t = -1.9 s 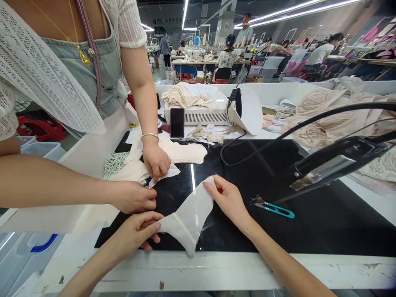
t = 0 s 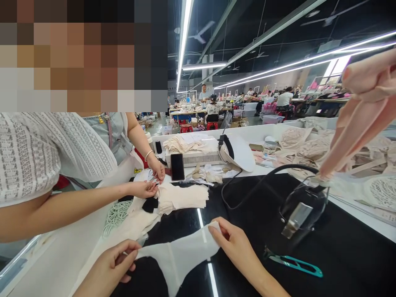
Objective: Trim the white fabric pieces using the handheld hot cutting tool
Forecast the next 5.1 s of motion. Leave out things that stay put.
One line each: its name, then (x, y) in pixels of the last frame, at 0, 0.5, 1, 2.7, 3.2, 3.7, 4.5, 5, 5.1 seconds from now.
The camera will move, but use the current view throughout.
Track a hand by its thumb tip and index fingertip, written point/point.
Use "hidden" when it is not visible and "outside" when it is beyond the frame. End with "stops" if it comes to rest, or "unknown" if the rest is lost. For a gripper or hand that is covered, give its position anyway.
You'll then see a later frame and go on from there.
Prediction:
white fabric piece: (181, 256) (184, 257) hidden (201, 252) (201, 252) (201, 252) (201, 252) (169, 231) (165, 228)
white fabric piece: (184, 196) (184, 196) (178, 195) (187, 239) (186, 247) (180, 233) (180, 198) (181, 195) (181, 195)
left hand: (145, 250)/(141, 254) (140, 246)/(147, 243) unknown
right hand: (209, 225)/(213, 236) (210, 228)/(205, 226) (187, 195)/(184, 196) (182, 200)/(186, 209) (209, 235)/(204, 225) (205, 218)/(206, 226) (188, 191)/(188, 194) (175, 201)/(176, 199) (175, 201)/(176, 194)

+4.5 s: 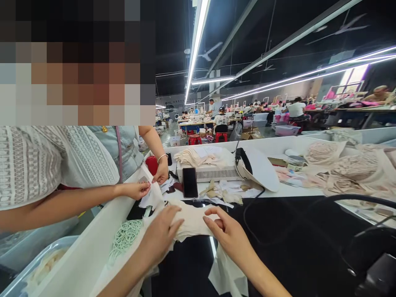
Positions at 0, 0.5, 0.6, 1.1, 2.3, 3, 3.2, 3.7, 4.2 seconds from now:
white fabric piece: (226, 276) (188, 271) (184, 267) outside outside outside outside (163, 296) (163, 292)
left hand: (182, 221)/(183, 213) (190, 268)/(193, 271) (180, 264)/(185, 261) outside outside outside outside outside outside
right hand: (204, 216)/(204, 218) (193, 233)/(192, 227) (194, 235)/(193, 222) outside outside outside outside outside outside

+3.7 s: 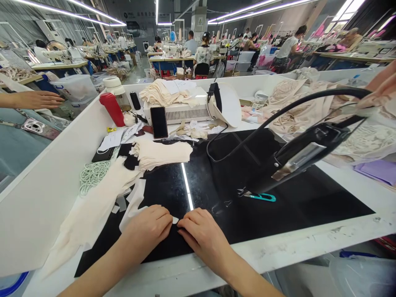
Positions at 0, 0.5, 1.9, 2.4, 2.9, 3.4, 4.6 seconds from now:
white fabric piece: (136, 205) (135, 202) (135, 202) (136, 202) (138, 205) (135, 209) (137, 214)
black handheld hot cutting tool: (300, 155) (300, 155) (300, 155) (300, 155) (300, 155) (300, 155) (213, 189)
left hand: (168, 219)/(168, 229) (167, 215)/(169, 222) (164, 214)/(166, 220) (164, 213)/(167, 218) (166, 219)/(172, 219) (163, 225)/(176, 226) (167, 228)/(183, 227)
right hand: (181, 228)/(178, 229) (175, 221)/(170, 224) (174, 221)/(172, 226) (178, 219)/(177, 225) (189, 215)/(187, 223) (246, 212)/(248, 211) (198, 218)/(202, 182)

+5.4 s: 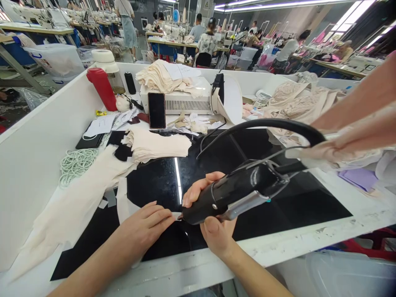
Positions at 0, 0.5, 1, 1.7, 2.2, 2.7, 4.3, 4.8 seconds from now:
white fabric piece: (127, 210) (127, 210) (127, 209) (128, 207) (128, 208) (128, 207) (156, 217) (154, 211)
black handheld hot cutting tool: (230, 195) (229, 195) (228, 195) (225, 193) (225, 186) (230, 188) (334, 150) (334, 150)
left hand: (160, 224)/(177, 222) (164, 224)/(179, 222) (162, 225)/(175, 221) (153, 223)/(170, 218) (153, 223)/(169, 219) (153, 222)/(168, 216) (148, 216)/(157, 214) (155, 194)/(150, 194)
right hand: (207, 223)/(209, 180) (205, 220)/(208, 180) (197, 215)/(204, 182) (196, 216)/(202, 180) (198, 206)/(206, 173) (197, 206)/(207, 176) unknown

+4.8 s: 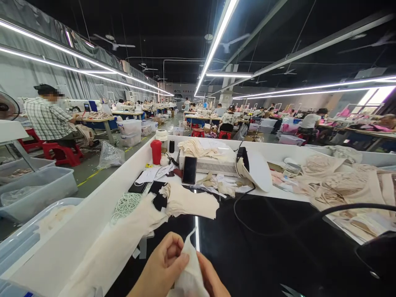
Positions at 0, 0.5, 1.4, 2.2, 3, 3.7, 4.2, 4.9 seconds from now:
white fabric piece: (189, 272) (186, 246) (189, 237) (194, 177) (187, 200) stops
white fabric piece: hidden hidden hidden hidden (124, 248) (119, 246) (149, 271) (162, 294)
left hand: (191, 253)/(181, 253) (170, 245)/(163, 228) (176, 221)/(171, 226) (174, 174)/(172, 175) (167, 201)/(172, 200) (136, 214)/(136, 219) (154, 238)/(149, 246) (172, 252)/(170, 246)

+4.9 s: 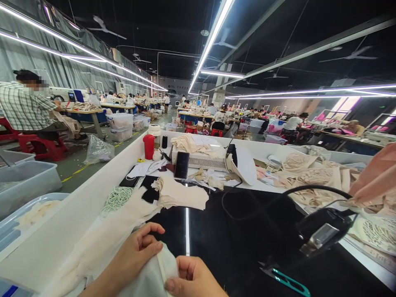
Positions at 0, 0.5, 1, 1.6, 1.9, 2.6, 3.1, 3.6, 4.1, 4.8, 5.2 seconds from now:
white fabric piece: (155, 276) (181, 289) (164, 265) (160, 257) stops
black handheld hot cutting tool: (323, 231) (323, 231) (323, 231) (323, 231) (323, 231) (270, 256) (245, 255) (239, 253) (239, 253) (237, 254) (235, 254)
left hand: (164, 240)/(162, 235) (178, 286)/(183, 255) (150, 246)/(164, 239) (176, 274)/(187, 267) (176, 274)/(186, 268) (196, 296)/outside (194, 289)/outside (196, 280)/(195, 290) (195, 286)/(197, 294) (189, 290)/outside (188, 291)/outside
right hand: (168, 289)/(163, 278) (197, 255)/(189, 260) (195, 235)/(189, 233) (234, 278)/(216, 266) (320, 288)/(301, 243) (252, 270)/(257, 235) (232, 275)/(237, 239) (227, 276)/(232, 240) stops

